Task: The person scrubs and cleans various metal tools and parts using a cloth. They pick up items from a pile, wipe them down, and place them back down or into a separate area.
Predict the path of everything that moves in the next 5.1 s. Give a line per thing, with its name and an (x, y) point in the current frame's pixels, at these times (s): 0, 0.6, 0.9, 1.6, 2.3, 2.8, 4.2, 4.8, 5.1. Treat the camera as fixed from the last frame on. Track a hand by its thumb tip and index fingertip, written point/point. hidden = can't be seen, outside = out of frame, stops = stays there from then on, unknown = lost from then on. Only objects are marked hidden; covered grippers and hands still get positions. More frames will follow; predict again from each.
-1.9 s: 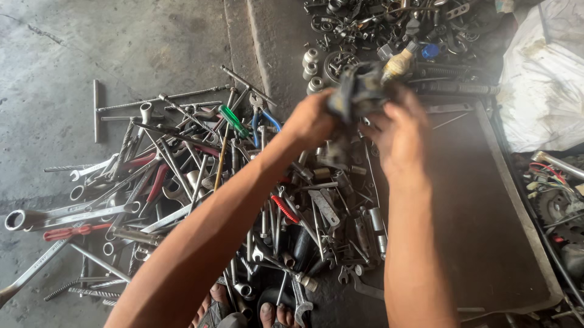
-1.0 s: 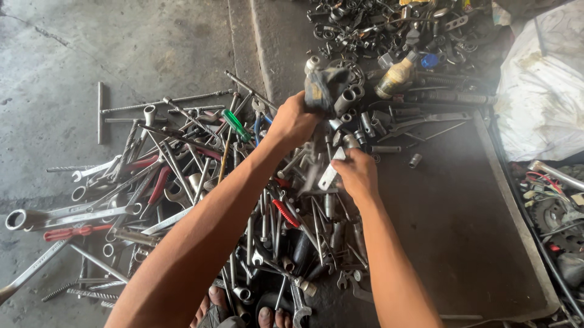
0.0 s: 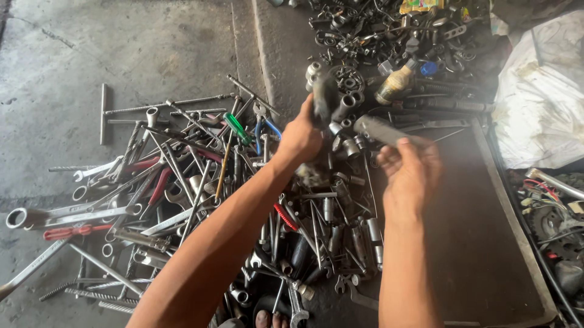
dirty dark cloth rag: (322, 105) (323, 120) (308, 132) (324, 129) (333, 168) (321, 162) (292, 118) (293, 115) (331, 113)
flat metal plate with hole: (385, 133) (354, 144) (340, 149) (340, 169) (338, 154) (336, 144) (399, 170) stops
long steel bar: hidden hidden hidden hidden hidden hidden hidden (329, 134) (367, 122)
left hand: (314, 126)/(308, 99) (323, 129)/(330, 135) (296, 120)/(309, 125) (305, 107)/(324, 114) (332, 172)/(329, 167) (315, 133)/(329, 148) (274, 95)/(291, 107) (282, 98)/(276, 100) (336, 88)/(336, 95)
right hand: (402, 142)/(407, 142) (331, 158)/(336, 158) (359, 163)/(358, 163) (354, 172)/(355, 172) (348, 157)/(340, 160) (358, 145)/(350, 161) (296, 176)/(309, 168) (349, 130)/(352, 129) (388, 113)/(386, 112)

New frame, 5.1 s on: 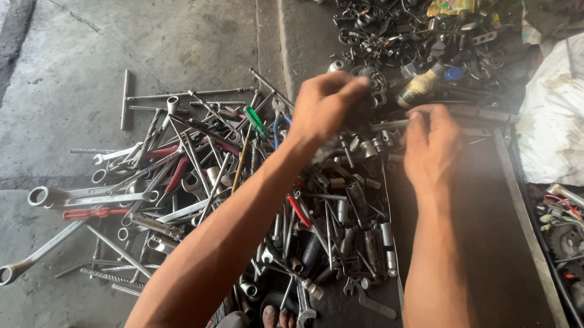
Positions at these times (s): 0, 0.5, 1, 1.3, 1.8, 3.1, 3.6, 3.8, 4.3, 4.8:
dirty dark cloth rag: (356, 114) (309, 151) (328, 170) (305, 156) (391, 95) (335, 121) (408, 167) (378, 192) (375, 176) (354, 148)
long steel bar: (392, 125) (415, 141) (452, 129) (471, 123) (364, 129) (358, 179) (354, 172) (401, 172) (448, 162) (333, 196)
left hand: (364, 88)/(362, 96) (384, 130)/(382, 143) (418, 141)/(400, 164) (311, 116)/(310, 129) (393, 108)/(401, 94) (329, 159)/(326, 159) (417, 178)/(406, 162) (401, 180)/(383, 172) (372, 184)/(374, 170) (336, 102)/(355, 119)
right hand: (415, 117)/(413, 116) (489, 127)/(474, 131) (436, 154)/(428, 150) outside (395, 180)/(384, 168) (406, 187)/(396, 182) (423, 167)/(420, 165) (453, 160)/(449, 161) (417, 165)/(410, 163) (325, 183)/(327, 201)

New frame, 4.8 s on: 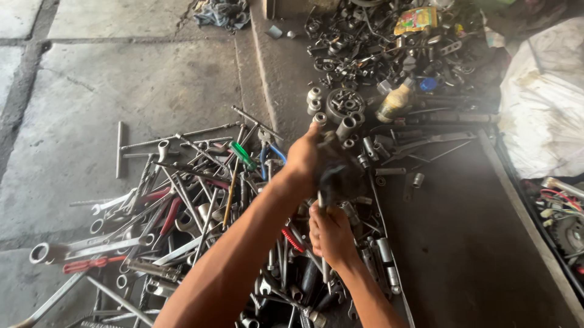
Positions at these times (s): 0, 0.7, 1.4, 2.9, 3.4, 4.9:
dirty dark cloth rag: (338, 169) (344, 227) (344, 164) (320, 168) (342, 195) (347, 168)
long steel bar: (323, 219) (419, 152) hidden hidden hidden hidden
L-shaped hex key: hidden hidden hidden (370, 176) (365, 189) hidden
left hand: (315, 128)/(335, 142) (360, 172)/(356, 196) (348, 129)/(350, 138) (302, 153)/(313, 157) (336, 182)/(341, 183) (354, 163)/(355, 169)
right hand: (313, 207)/(317, 225) (406, 152)/(395, 154) (386, 149)/(371, 142) (368, 199)/(363, 199) (361, 195)/(359, 189) (336, 195)/(344, 193)

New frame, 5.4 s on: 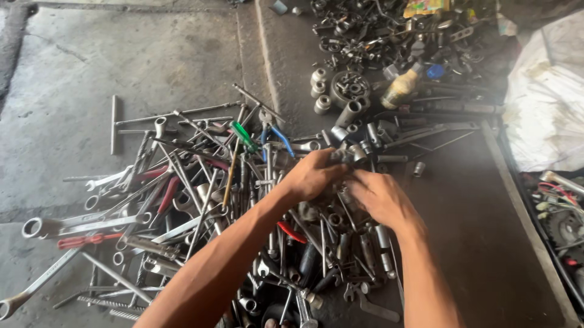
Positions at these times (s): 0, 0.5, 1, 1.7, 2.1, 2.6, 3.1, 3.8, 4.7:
dirty dark cloth rag: (339, 162) (340, 166) (344, 177) (346, 144) (403, 134) (382, 167) (400, 167) (326, 164) (321, 215)
L-shaped hex key: hidden (360, 162) (379, 170) hidden hidden hidden hidden (413, 152) (413, 152)
thin metal rod: hidden hidden hidden hidden hidden hidden (331, 205) (356, 116) (349, 87)
left hand: (345, 168)/(345, 164) (333, 154)/(337, 160) (339, 164)/(329, 168) (321, 107)/(318, 123) (338, 129)/(335, 125) (324, 247)/(327, 244) (355, 241)/(361, 237) (369, 66)/(373, 57) (353, 91)/(358, 96)
right hand: (349, 183)/(348, 182) (356, 180)/(352, 181) (374, 179)/(367, 185) (389, 141)/(393, 134) (467, 125)/(458, 101) (421, 158)/(409, 150) (441, 159)/(428, 148) (339, 146)/(349, 127) (334, 173)/(330, 175)

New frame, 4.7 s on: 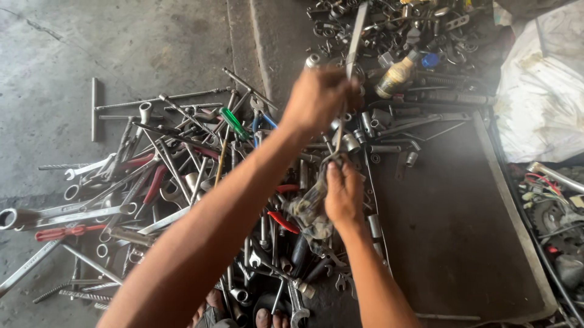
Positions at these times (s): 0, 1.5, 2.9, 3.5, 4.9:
dirty dark cloth rag: (318, 205) (373, 178) (311, 197) (368, 181) (367, 164)
thin metal rod: (350, 73) (404, 136) (426, 142) stops
thin metal rod: hidden hidden (326, 201) (324, 170) (309, 216)
left hand: (354, 78)/(359, 83) (331, 199)/(333, 200) (332, 120)/(329, 115) (310, 106)/(308, 105) (352, 182)/(348, 173)
right hand: (332, 163)/(328, 165) (404, 141)/(398, 144) (323, 152)/(319, 160) (390, 154)/(401, 157) (359, 162)/(350, 159)

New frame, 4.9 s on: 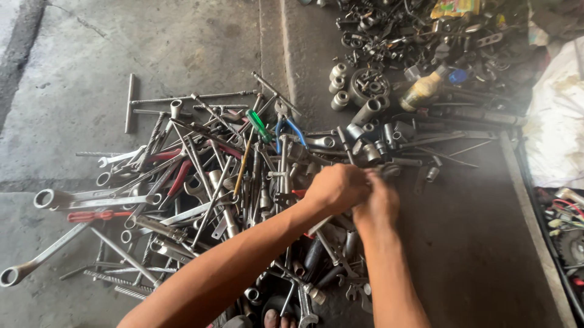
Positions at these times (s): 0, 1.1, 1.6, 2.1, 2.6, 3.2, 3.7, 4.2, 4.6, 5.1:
dirty dark cloth rag: (383, 175) (391, 177) (381, 206) (418, 153) (347, 130) (297, 96) (335, 141) (321, 136) (332, 162) (325, 144)
thin metal rod: (324, 221) (352, 178) (405, 148) (424, 151) (447, 154) stops
tubular steel socket: hidden hidden hidden hidden hidden (338, 174) (336, 177) (333, 180) (342, 146) (334, 185)
left hand: (368, 192)/(365, 182) (329, 173)/(320, 182) (315, 152)/(321, 136) (345, 172)/(330, 151) (329, 121)/(326, 117) (281, 74)/(295, 76) (340, 149)/(334, 140) (324, 122)/(319, 122) (340, 157)/(335, 155) (324, 128)/(324, 131)
right hand: (375, 172)/(367, 168) (420, 152)/(412, 152) (387, 174)/(383, 180) (455, 136)/(424, 131) (381, 148)/(367, 155) (351, 180)/(347, 192) (327, 179)/(325, 182) (340, 195)/(334, 202) (337, 177)/(344, 173) (336, 207)/(335, 212)

